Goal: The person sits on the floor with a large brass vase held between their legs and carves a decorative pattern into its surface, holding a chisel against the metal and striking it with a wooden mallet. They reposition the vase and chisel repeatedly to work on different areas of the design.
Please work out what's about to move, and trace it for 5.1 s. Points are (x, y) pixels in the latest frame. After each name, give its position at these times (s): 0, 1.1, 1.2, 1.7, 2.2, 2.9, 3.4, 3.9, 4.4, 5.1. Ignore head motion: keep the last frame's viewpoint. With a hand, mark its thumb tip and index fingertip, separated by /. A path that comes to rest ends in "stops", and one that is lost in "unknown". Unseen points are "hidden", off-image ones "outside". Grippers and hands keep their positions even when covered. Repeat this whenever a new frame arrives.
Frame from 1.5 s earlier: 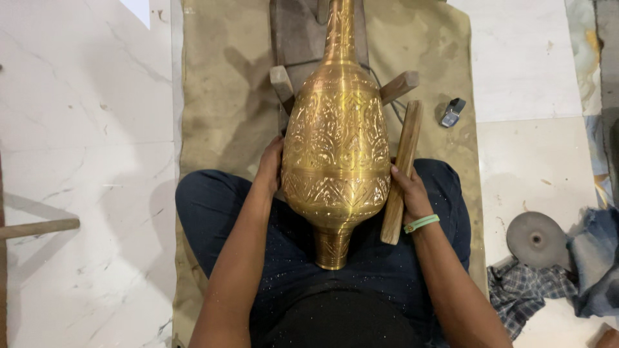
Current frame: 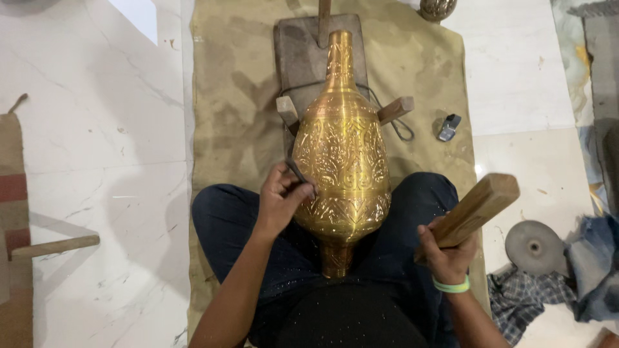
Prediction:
small dark metal chisel: (300, 177) (277, 160) (269, 165) (341, 182) (350, 185) (346, 183) (342, 188) (342, 186) (339, 188) (332, 187)
wooden mallet stick: (468, 217) (403, 189) (412, 189) (470, 214) (420, 169) (379, 175) (371, 172) (374, 171) (367, 171) (383, 149)
left hand: (308, 184)/(300, 164) (283, 151)/(287, 146) (279, 159)/(282, 151) (344, 202)/(341, 184) (343, 202)/(354, 178) (342, 203)/(348, 177) (341, 204)/(344, 180) (339, 204)/(341, 188) (337, 204)/(338, 184) (333, 206)/(331, 190)
right hand: (422, 227)/(444, 217) (382, 200)/(388, 186) (386, 204)/(397, 189) (416, 236)/(441, 226) (421, 230)/(441, 199) (427, 218)/(424, 174) (422, 215)/(419, 169) (429, 212)/(424, 166) (426, 208)/(419, 160) (415, 207)/(402, 157)

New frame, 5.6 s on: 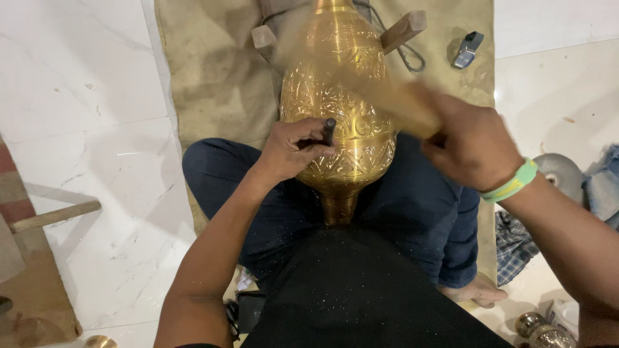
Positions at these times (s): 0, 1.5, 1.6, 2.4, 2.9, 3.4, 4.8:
small dark metal chisel: (329, 130) (326, 133) (327, 138) (322, 143) (320, 136) (318, 139) (318, 141)
wooden mallet stick: (368, 87) (415, 58) (342, 113) (334, 119) (345, 95) (375, 56) (352, 85)
right hand: (424, 143)/(411, 87) (411, 127)/(413, 57) (418, 131)/(401, 78) (409, 130)/(392, 82) (407, 127)/(378, 84) (403, 132)/(391, 67) (402, 137)/(391, 77)

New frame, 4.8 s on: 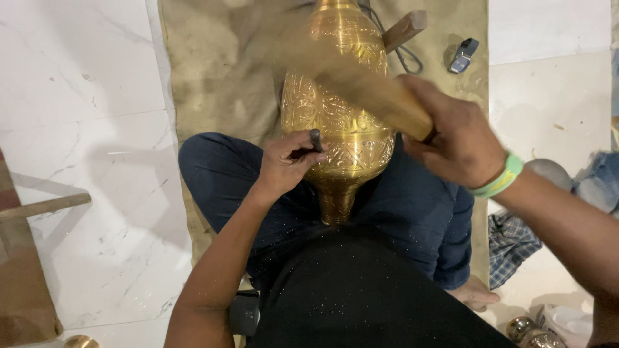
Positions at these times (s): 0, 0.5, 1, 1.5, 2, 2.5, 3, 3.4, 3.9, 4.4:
small dark metal chisel: (316, 140) (339, 117) (351, 120) (345, 122) (338, 122) (332, 124) (331, 126) (329, 129) (333, 130) (335, 130)
wooden mallet stick: (353, 82) (476, 99) (418, 85) (420, 59) (398, 96) (399, 92) (423, 80) (363, 101) (367, 109) (364, 109)
left hand: (323, 155)/(322, 140) (344, 141)/(340, 121) (349, 141)/(352, 107) (341, 145)/(342, 116) (333, 145)/(335, 117) (330, 148)/(330, 124) (328, 148)/(328, 125) (330, 150)/(330, 130) (333, 150)/(333, 128) (332, 152)/(334, 128)
right hand: (400, 135)/(391, 74) (417, 170)/(447, 146) (437, 154)/(461, 110) (430, 147)/(434, 89) (421, 154)/(421, 97) (416, 156)/(414, 100) (416, 155)/(419, 95) (417, 153)/(419, 95) (427, 156)/(419, 101) (427, 157)/(421, 102)

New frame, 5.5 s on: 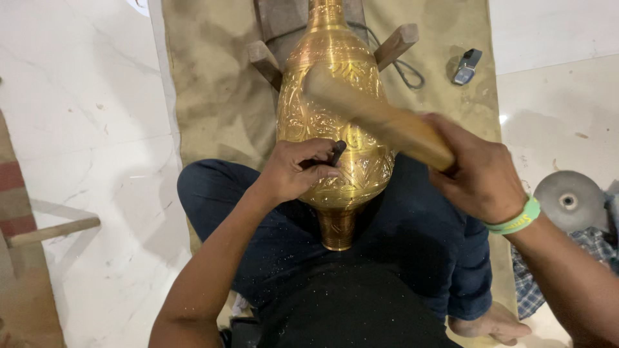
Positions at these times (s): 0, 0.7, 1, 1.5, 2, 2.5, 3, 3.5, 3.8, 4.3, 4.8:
small dark metal chisel: (337, 153) (335, 158) (335, 162) (333, 156) (332, 160) (327, 162) (324, 169) (324, 167) (322, 173) (271, 188) (303, 229)
wooden mallet stick: (381, 118) (397, 133) (362, 145) (415, 114) (398, 99) (361, 135) (341, 155) (348, 153) (354, 164) (485, 208) (477, 219)
left hand: (337, 175)/(337, 149) (337, 175)/(338, 157) (337, 176)/(337, 159) (334, 175)/(333, 154) (333, 176)/(332, 158) (332, 178)/(329, 162) (329, 179)/(326, 170) (328, 179)/(327, 167) (326, 181)/(324, 171) (278, 193)/(273, 181) (310, 230)/(314, 227)
right hand: (433, 170)/(436, 116) (429, 175)/(418, 124) (434, 173)/(422, 124) (425, 174)/(419, 121) (416, 166)/(420, 117) (421, 168)/(419, 121) (426, 176)/(404, 129) (422, 173)/(408, 131) (424, 174)/(410, 130) (469, 234)/(482, 228) (439, 158)/(449, 140)

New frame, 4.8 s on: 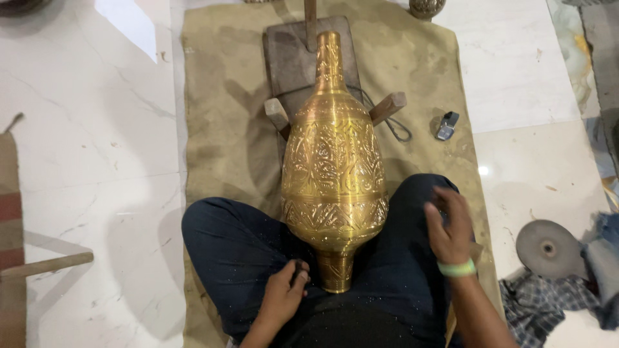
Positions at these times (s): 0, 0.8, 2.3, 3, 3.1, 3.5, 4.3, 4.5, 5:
large engraved brass vase: (334, 172) (333, 171) (329, 273) (346, 196) (345, 185) (340, 148) (340, 141) stops
small dark metal chisel: (297, 272) (262, 193) (254, 203) (254, 166) (254, 156) (261, 151) (273, 143) (272, 149) hidden
left hand: (304, 273)/(308, 269) (271, 183)/(277, 173) (262, 207)/(277, 200) (259, 158)/(283, 155) (259, 150)/(281, 140) (270, 143)/(284, 128) (274, 140)/(296, 132) (272, 143)/(295, 132) (281, 145)/(306, 130)
right hand: (428, 204)/(436, 188) (378, 126)/(349, 138) (400, 231)/(371, 232) (408, 191)/(389, 187) (409, 175)/(388, 166) (412, 141)/(398, 118) (407, 128)/(373, 122) stops

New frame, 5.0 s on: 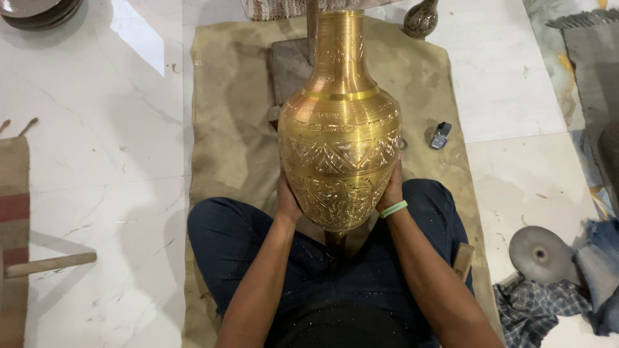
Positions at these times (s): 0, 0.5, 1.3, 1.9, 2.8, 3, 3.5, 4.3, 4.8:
large engraved brass vase: (339, 145) (339, 140) (338, 158) stops
small dark metal chisel: hidden hidden hidden (250, 168) (353, 151) (338, 137) (354, 151) stops
wooden mallet stick: (462, 263) (462, 263) (462, 263) (462, 263) (517, 259) (460, 203) (437, 153) (410, 131) (426, 121)
left hand: (283, 152)/(307, 139) (279, 149)/(306, 139) (280, 157)/(302, 150) (257, 162)/(262, 154) (356, 168)/(356, 137) (354, 157)/(348, 130) (356, 167)/(352, 140) (360, 167)/(357, 143) (359, 164)/(357, 141)
right hand: (402, 138)/(370, 128) (403, 139)/(371, 127) (401, 158)/(394, 136) (397, 178)/(412, 151) (503, 255)/(533, 238) (414, 232)/(431, 224) (432, 204)/(463, 175) (454, 195)/(458, 135) (448, 187)/(462, 126)

